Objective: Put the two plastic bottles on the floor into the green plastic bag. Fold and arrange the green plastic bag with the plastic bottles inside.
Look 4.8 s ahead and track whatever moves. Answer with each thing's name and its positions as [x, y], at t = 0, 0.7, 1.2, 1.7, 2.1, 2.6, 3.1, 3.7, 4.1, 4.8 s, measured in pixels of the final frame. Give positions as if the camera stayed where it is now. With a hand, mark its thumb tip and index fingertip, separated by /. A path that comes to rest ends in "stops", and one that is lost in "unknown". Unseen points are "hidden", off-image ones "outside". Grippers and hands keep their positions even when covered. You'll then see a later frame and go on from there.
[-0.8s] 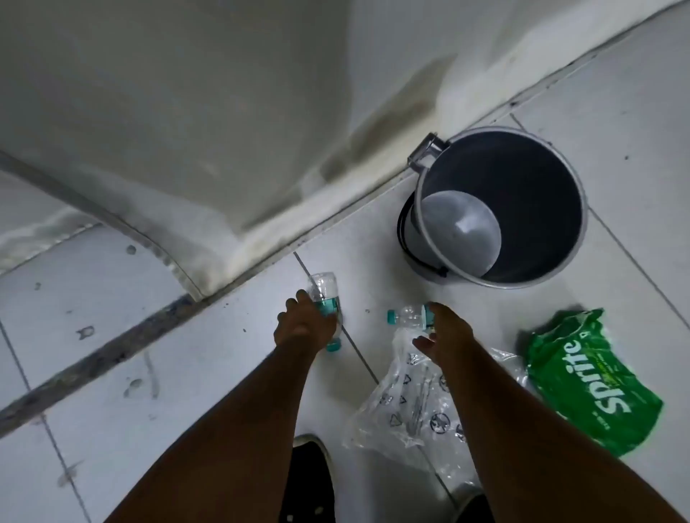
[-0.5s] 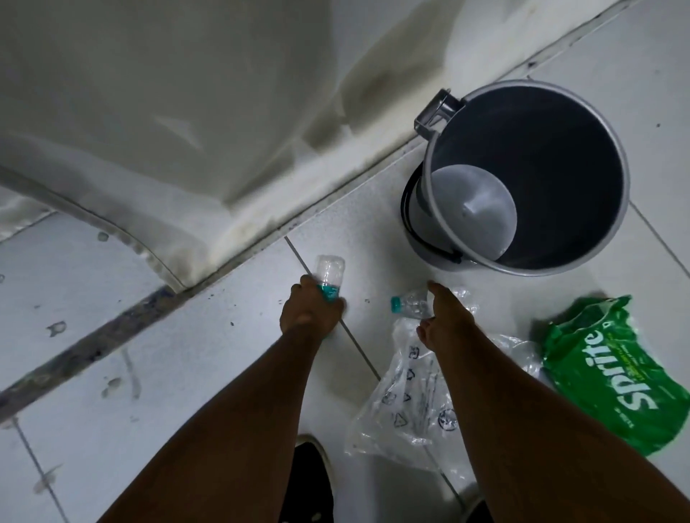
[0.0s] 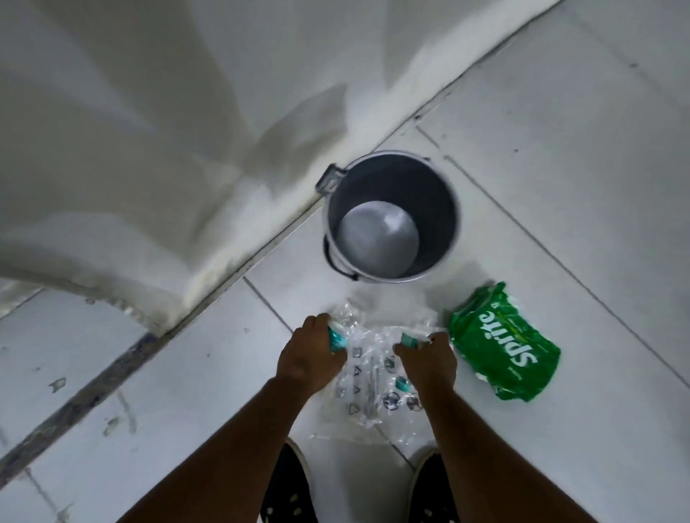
small clear plastic bottle with teal label: [337, 338] [506, 325] [501, 326] [495, 327] [507, 330] [428, 372] [379, 385] [375, 389] [375, 389] [381, 384]
small clear plastic bottle with teal label: [411, 345] [538, 350] [524, 338] [519, 340] [531, 335] [458, 365] [402, 374] [396, 378] [396, 378] [395, 368]
green Sprite plastic bag: [503, 343] [503, 343] [503, 343] [502, 342] [508, 339] [435, 373] [386, 380] [394, 387] [394, 387] [389, 381]
clear plastic bag with printed symbols: [377, 383] [377, 383] [377, 383] [377, 383] [377, 383] [377, 383] [377, 383] [377, 383] [377, 383] [379, 367]
left hand: [347, 351]/[331, 325] [507, 335]/[503, 295] [508, 339]/[503, 288] [500, 344]/[498, 289] [510, 342]/[507, 293] [443, 384]/[410, 334] [394, 395]/[356, 356] [384, 398]/[342, 359] [378, 400]/[328, 350] [396, 394]/[370, 350]
right hand: [391, 346]/[421, 344] [525, 348]/[550, 352] [512, 345]/[563, 347] [499, 344]/[559, 344] [506, 340]/[557, 326] [436, 386]/[486, 347] [389, 397]/[425, 353] [408, 401]/[445, 358] [406, 386]/[448, 346] [382, 377]/[408, 340]

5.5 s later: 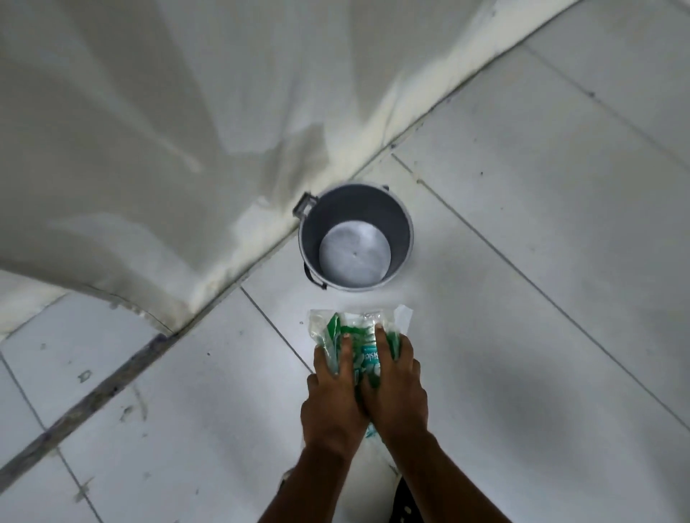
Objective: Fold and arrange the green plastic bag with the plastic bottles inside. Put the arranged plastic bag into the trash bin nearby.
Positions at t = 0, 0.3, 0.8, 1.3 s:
small clear plastic bottle with teal label: [350, 328] [348, 300] [344, 244] [344, 234]
small clear plastic bottle with teal label: [370, 354] [369, 257] [369, 230] [365, 231]
green Sprite plastic bag: [362, 361] [360, 278] [358, 263] [355, 251]
clear plastic bag with printed symbols: [361, 356] [362, 213] [348, 225] [335, 207]
left hand: [376, 390]/[341, 337] [381, 304]/[338, 232] [359, 256]/[347, 234] [347, 200]/[337, 216]
right hand: [357, 376]/[382, 328] [355, 272]/[381, 222] [361, 244]/[379, 226] [367, 218]/[388, 223]

